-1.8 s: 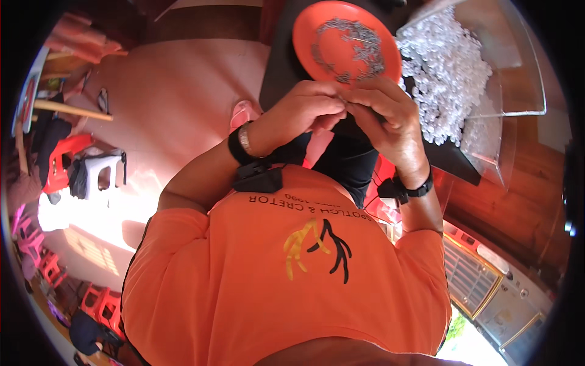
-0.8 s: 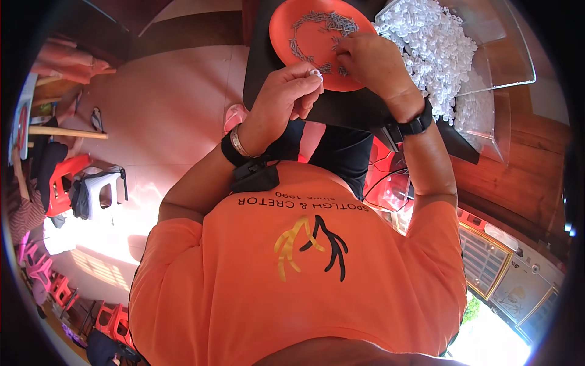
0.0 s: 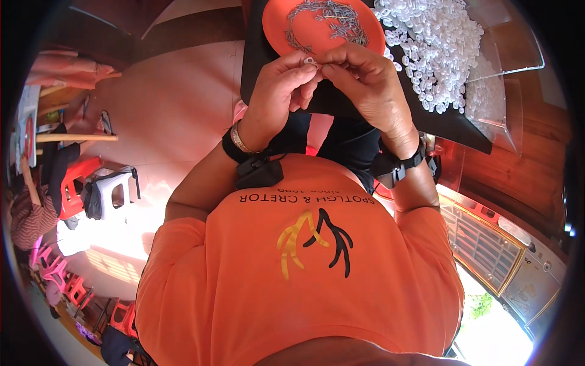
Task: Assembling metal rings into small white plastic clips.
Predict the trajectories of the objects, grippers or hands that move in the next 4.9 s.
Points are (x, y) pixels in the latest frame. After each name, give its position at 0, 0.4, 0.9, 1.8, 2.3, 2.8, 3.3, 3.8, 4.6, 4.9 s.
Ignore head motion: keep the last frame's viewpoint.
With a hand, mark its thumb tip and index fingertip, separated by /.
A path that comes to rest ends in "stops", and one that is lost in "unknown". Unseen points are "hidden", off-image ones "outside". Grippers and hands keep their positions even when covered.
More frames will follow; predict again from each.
small white plastic clip: (310, 61) (314, 67) (316, 68) (315, 70) (321, 71) (319, 72) (301, 71) (312, 73) (302, 69) (302, 70)
thin metal pin: (322, 59) (321, 59) (318, 61) (323, 60) (326, 60) (321, 64) (304, 66) (315, 68) (305, 64) (306, 65)
left hand: (310, 64)/(317, 78) (312, 69)/(320, 85) (314, 68)/(319, 87) (321, 73)/(322, 90) (322, 72)/(320, 91) (321, 73)/(322, 90) (299, 71)/(312, 81) (312, 74)/(323, 74) (302, 72)/(313, 75) (303, 73)/(313, 76)
right hand: (327, 70)/(319, 63) (332, 62)/(327, 60) (324, 60)/(323, 65) (325, 67)/(326, 69) (338, 60)/(331, 56) (327, 68)/(329, 68) (407, 59)/(407, 55) (401, 36)/(399, 27) (404, 37)/(388, 25) (410, 37)/(402, 30)

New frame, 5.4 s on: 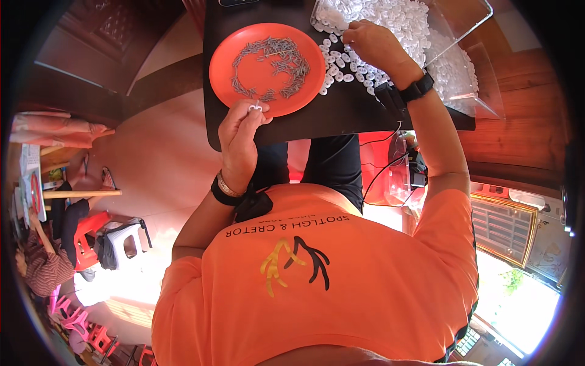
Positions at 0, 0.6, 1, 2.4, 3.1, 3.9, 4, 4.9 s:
right hand: (353, 40)/(349, 40) (353, 44)/(348, 42) (352, 45)/(349, 43) (354, 35)/(352, 34) (369, 37)/(361, 26) (359, 48)/(356, 45) (360, 46)/(359, 43) (359, 43)/(358, 38)

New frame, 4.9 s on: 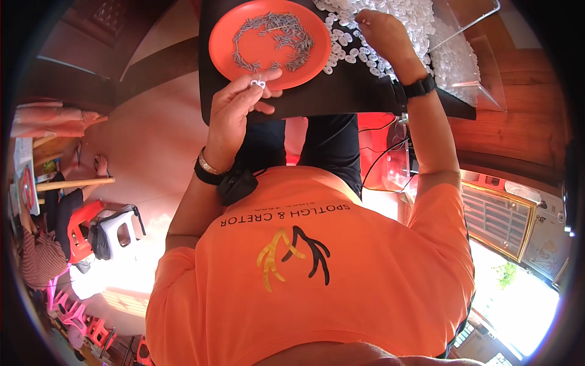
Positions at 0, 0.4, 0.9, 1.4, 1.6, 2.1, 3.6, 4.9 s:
thin metal pin: (260, 79) (250, 84) (247, 80) (258, 82) (259, 81) (257, 82) (263, 86) hidden
white oval plastic clip piece: (363, 22) (307, 62) (270, 90) (267, 70) (263, 71) (262, 73) (266, 79) (263, 83)
left hand: (251, 84)/(268, 89) (245, 93)/(262, 101) (244, 89)/(259, 99) (254, 89)/(259, 103) (256, 89)/(259, 104) (252, 91)/(257, 107) (261, 96)/(262, 110) (260, 91)/(267, 103)
right hand: (361, 23)/(360, 19) (318, 61)/(309, 55) (280, 89)/(272, 81) (277, 70)/(272, 61) (273, 71)/(267, 64) (271, 75)/(267, 67) (273, 80)/(269, 72) (274, 94)/(267, 78)

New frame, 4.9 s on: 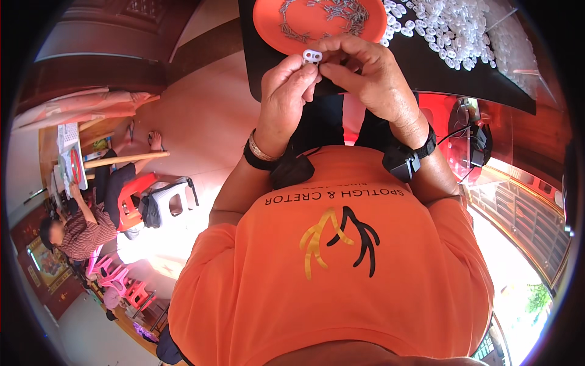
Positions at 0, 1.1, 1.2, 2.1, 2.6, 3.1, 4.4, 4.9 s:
small white plastic clip: (311, 63) (319, 75) (320, 74) hidden hidden hidden hidden hidden
white oval plastic clip piece: (313, 56) (320, 68) (320, 68) hidden hidden hidden hidden hidden
small white plastic clip: hidden hidden hidden hidden hidden hidden outside (339, 77)
left hand: (310, 64)/(320, 76) (298, 65)/(324, 71) (299, 65)/(324, 70) (302, 67)/(322, 83) (309, 71)/(325, 86) (311, 73)/(327, 86) (317, 72)/(330, 87) (335, 79)/(343, 83)
right hand: (325, 67)/(317, 51) (315, 82)/(316, 61) (315, 81)/(315, 61) unknown

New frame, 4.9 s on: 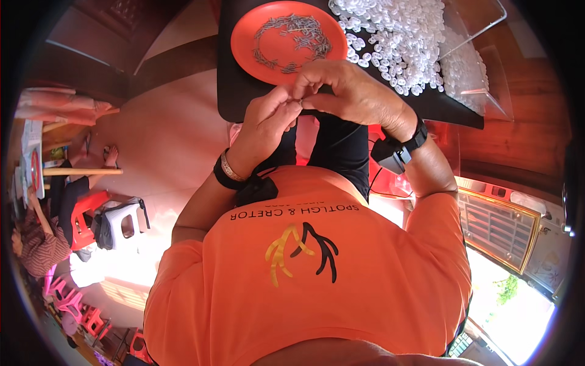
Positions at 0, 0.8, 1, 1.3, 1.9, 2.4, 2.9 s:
small white plastic clip: (300, 102) (277, 85) (272, 81) (268, 81) (282, 77) stops
thin metal pin: hidden hidden hidden hidden (300, 44) (287, 73) (283, 74)
left hand: (296, 103)/(302, 107) (279, 90)/(280, 99) (275, 84)/(275, 95) (270, 82)/(274, 93) (281, 78)/(289, 89) (285, 82)/(290, 93) (282, 83)/(287, 94)
right hand: (309, 102)/(305, 94) (307, 46)/(301, 44) (303, 47)/(300, 44) (302, 43)/(298, 37) (308, 44)/(304, 49) (293, 73)/(291, 78) (290, 72)/(292, 75)

